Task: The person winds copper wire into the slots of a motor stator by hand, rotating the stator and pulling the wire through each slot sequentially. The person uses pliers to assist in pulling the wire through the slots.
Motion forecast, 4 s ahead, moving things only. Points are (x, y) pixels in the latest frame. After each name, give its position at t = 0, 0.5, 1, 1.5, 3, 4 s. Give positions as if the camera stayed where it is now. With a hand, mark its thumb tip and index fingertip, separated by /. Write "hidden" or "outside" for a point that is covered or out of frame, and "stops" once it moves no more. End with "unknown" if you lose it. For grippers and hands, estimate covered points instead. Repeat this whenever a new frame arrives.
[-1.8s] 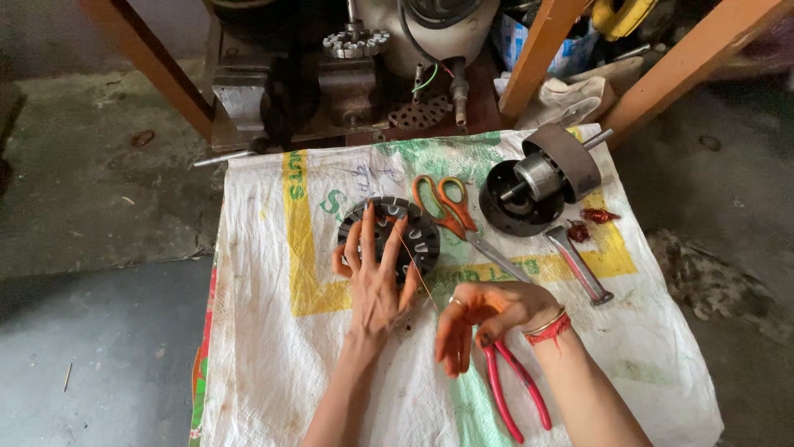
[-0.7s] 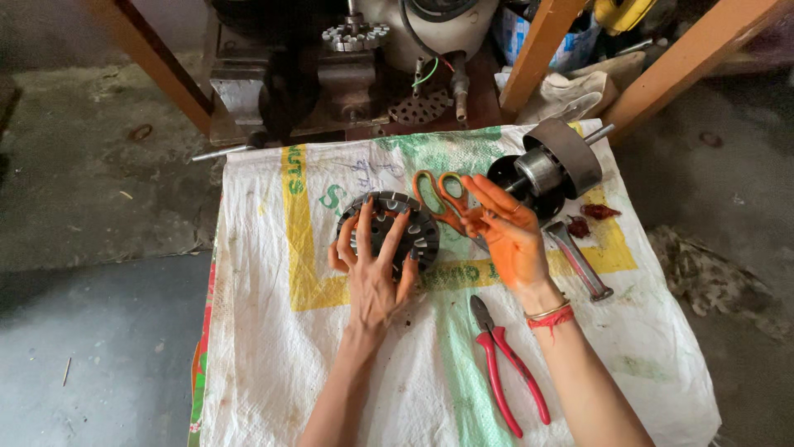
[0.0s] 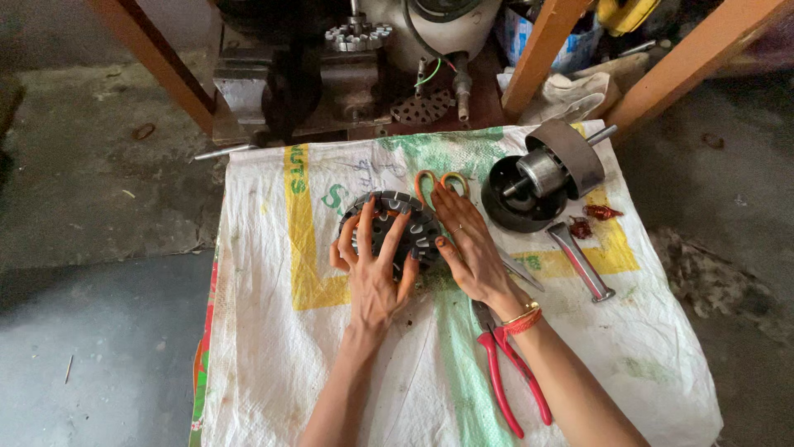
thin copper wire: hidden hidden hidden hidden (437, 223) (426, 241)
left hand: (412, 258)/(405, 216) (413, 262)/(408, 217) (410, 263)/(413, 224) (409, 262)/(412, 225) (412, 267)/(414, 224) (421, 260)/(419, 233)
right hand: (437, 237)/(437, 190) (438, 232)/(424, 181) (444, 225)/(443, 171) (440, 222)/(441, 174) (442, 241)/(439, 231) (437, 249)/(434, 240)

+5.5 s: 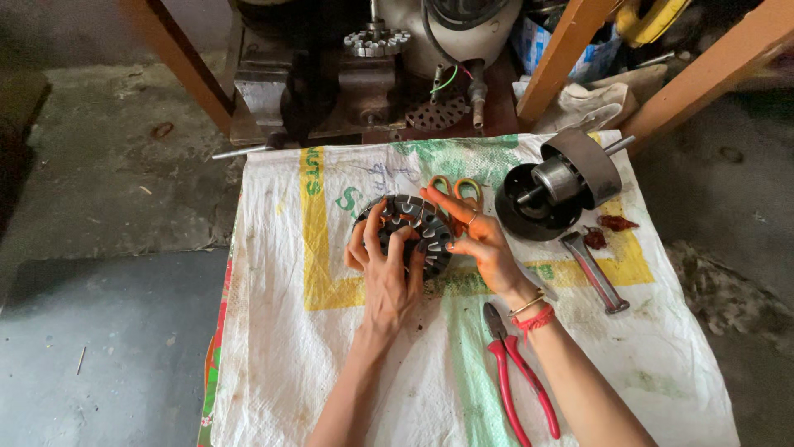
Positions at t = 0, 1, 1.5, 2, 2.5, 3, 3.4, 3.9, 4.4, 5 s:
thin copper wire: hidden (450, 220) (450, 239) (417, 276) (422, 286) (436, 226) (455, 226) (432, 215) (425, 217) (421, 211)
left hand: (421, 247)/(412, 232) (420, 263)/(424, 222) (420, 263)/(424, 222) (436, 265)/(438, 238) (423, 260)/(426, 239) (431, 264)/(425, 235) (432, 261)/(429, 240) (431, 259)/(425, 234) (434, 262)/(422, 231) (438, 267)/(421, 229)
right hand: (455, 248)/(428, 188) (458, 225)/(455, 209) (459, 243)/(456, 234) (422, 278)/(421, 272) (437, 291)/(431, 292) (458, 233)/(439, 215) (553, 194)/(489, 207) (493, 159)/(456, 162) (454, 184)/(422, 170) (450, 198)/(427, 177)

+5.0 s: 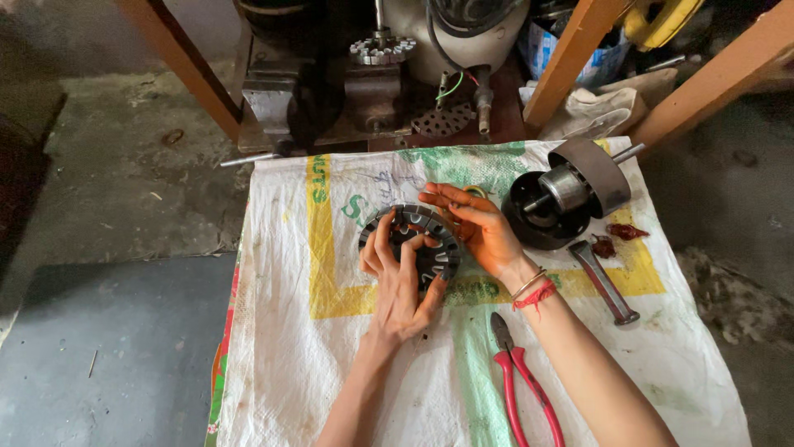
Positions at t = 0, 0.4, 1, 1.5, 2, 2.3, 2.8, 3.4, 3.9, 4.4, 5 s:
thin copper wire: (428, 221) (442, 215) (454, 224) (457, 228) (462, 226) (460, 235) (440, 264) (449, 267) (434, 277) (430, 284) (438, 273)
left hand: (445, 278)/(428, 241) (438, 272)/(411, 235) (424, 267)/(440, 240) (430, 268)/(436, 240) (430, 263)/(435, 239) (422, 258)/(421, 235) (424, 259)/(424, 236) (425, 261)/(424, 236) (426, 261)/(431, 234) (432, 276)/(441, 247) (430, 273)/(435, 254)
right hand: (457, 208)/(434, 187) (455, 203)/(438, 190) (473, 209)/(456, 179) (490, 221)/(468, 209) (478, 230)/(478, 221) (480, 244)/(481, 229) (447, 276)/(447, 266) (462, 276)/(464, 273) (440, 281)/(442, 280) (435, 284)/(437, 276) (449, 281)/(444, 269)

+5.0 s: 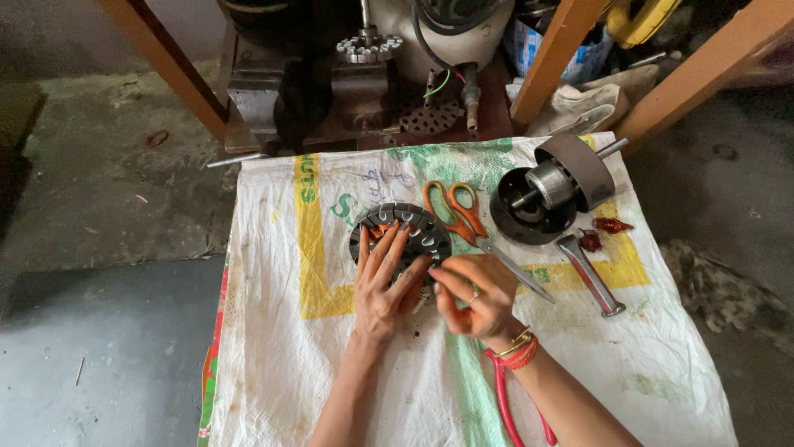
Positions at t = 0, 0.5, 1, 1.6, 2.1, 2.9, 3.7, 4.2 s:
thin copper wire: (428, 271) (431, 258) (421, 307) (413, 319) (415, 319) (431, 299) (389, 301) (416, 298)
left hand: (421, 271)/(425, 253) (424, 266)/(426, 254) (414, 264)/(418, 248) (411, 264)/(411, 256) (409, 263)/(410, 255) (420, 270)/(429, 240) (391, 257)/(389, 224) (402, 261)/(409, 231)
right hand: (440, 279)/(434, 267) (446, 249)/(446, 241) (447, 249)/(447, 242) (440, 248)/(442, 241) (429, 263)/(425, 259) (438, 288)/(442, 286) (502, 276)/(466, 285) (436, 316)/(415, 352)

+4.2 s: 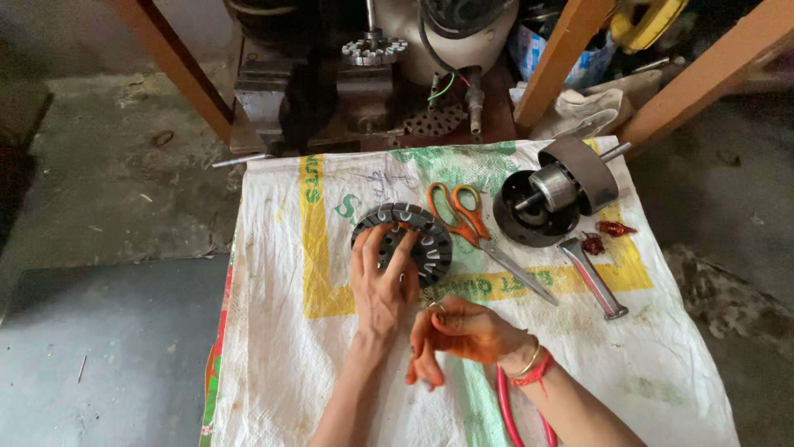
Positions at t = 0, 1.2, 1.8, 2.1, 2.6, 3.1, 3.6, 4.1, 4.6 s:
thin copper wire: (419, 298) hidden hidden hidden hidden hidden (442, 233) (446, 228) (445, 237)
left hand: (405, 262)/(412, 232) (418, 269)/(426, 236) (417, 268)/(427, 236) (418, 270)/(425, 236) (446, 284)/(424, 236) (446, 275)/(413, 234) (441, 268)/(394, 227) (446, 268)/(403, 229) (451, 273)/(406, 229)
right hand: (440, 316)/(418, 353) (460, 214)/(431, 202) (464, 229)/(453, 216) (454, 230)/(442, 218) (453, 231)/(441, 222) (458, 226)/(441, 214) (454, 225)/(435, 208) (466, 223)/(452, 197) (459, 241)/(454, 232)

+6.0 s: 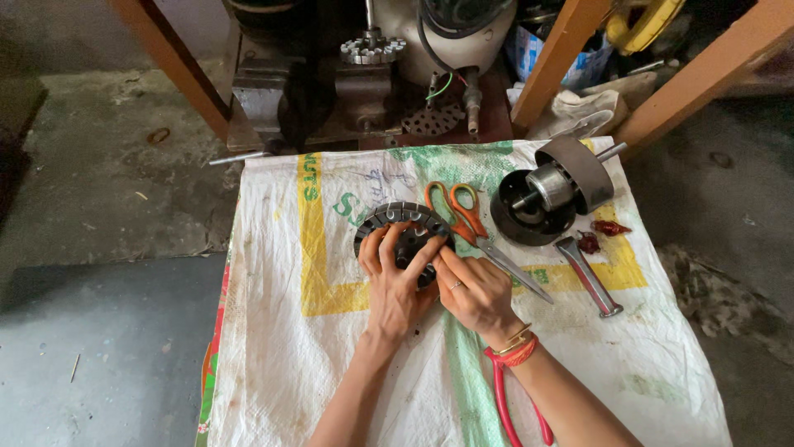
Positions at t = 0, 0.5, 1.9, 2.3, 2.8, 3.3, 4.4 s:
thin copper wire: hidden (430, 260) (465, 240) (468, 235) (453, 235) (448, 234) (450, 241)
left hand: (436, 274)/(439, 240) (440, 273)/(427, 253) (452, 272)/(426, 255) (452, 273)/(424, 258) (449, 271)/(422, 256) stops
right hand: (442, 266)/(438, 252) (445, 271)/(436, 268) (540, 231)/(503, 230) (525, 224)/(494, 223) (495, 234)/(472, 229) (489, 236)/(466, 230) (487, 238)/(471, 241)

